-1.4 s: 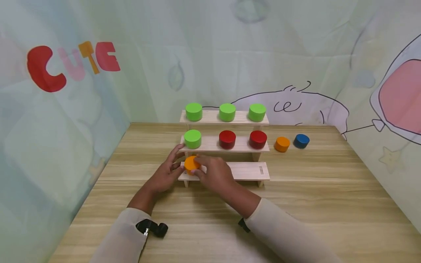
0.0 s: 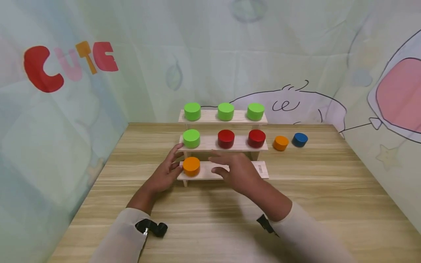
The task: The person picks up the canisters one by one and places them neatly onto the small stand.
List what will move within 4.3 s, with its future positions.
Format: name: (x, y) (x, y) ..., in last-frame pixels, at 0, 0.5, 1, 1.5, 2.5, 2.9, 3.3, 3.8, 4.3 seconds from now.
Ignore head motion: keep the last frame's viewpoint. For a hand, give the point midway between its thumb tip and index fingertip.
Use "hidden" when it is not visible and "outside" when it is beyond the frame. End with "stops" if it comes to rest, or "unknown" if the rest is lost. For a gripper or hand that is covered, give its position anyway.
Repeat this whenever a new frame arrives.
orange round canister: (280, 143) (280, 143) (280, 143) (280, 143) (281, 143) (281, 143) (282, 141) (286, 132) (285, 126)
right hand: (202, 164) (235, 146) (262, 127) (269, 129) (272, 143) (273, 143) (274, 139) (278, 130) (277, 125)

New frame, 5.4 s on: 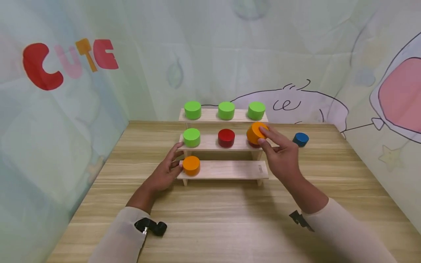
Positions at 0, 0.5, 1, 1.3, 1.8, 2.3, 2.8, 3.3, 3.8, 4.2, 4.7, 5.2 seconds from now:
orange round canister: (257, 133) (233, 147) (227, 156) (224, 160) (224, 165) stops
right hand: (252, 133) (227, 147) (219, 157) (217, 161) (217, 165) (218, 167) (225, 164) (238, 167) (261, 163) (277, 153) (289, 140) (291, 138)

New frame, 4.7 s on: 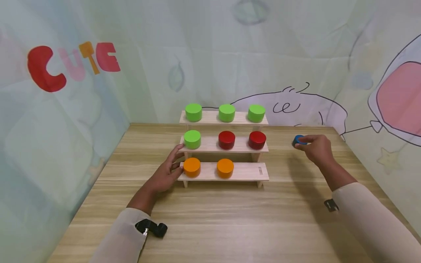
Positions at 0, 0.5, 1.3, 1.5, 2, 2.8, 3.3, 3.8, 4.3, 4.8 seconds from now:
blue round canister: (299, 142) (300, 142) (300, 142) (300, 142) (300, 142) (303, 141) (296, 142) (288, 145) (271, 158) (260, 165)
right hand: (289, 142) (291, 140) (294, 142) (295, 143) (293, 142) (295, 138) (287, 140) (279, 145) (263, 159) (252, 165)

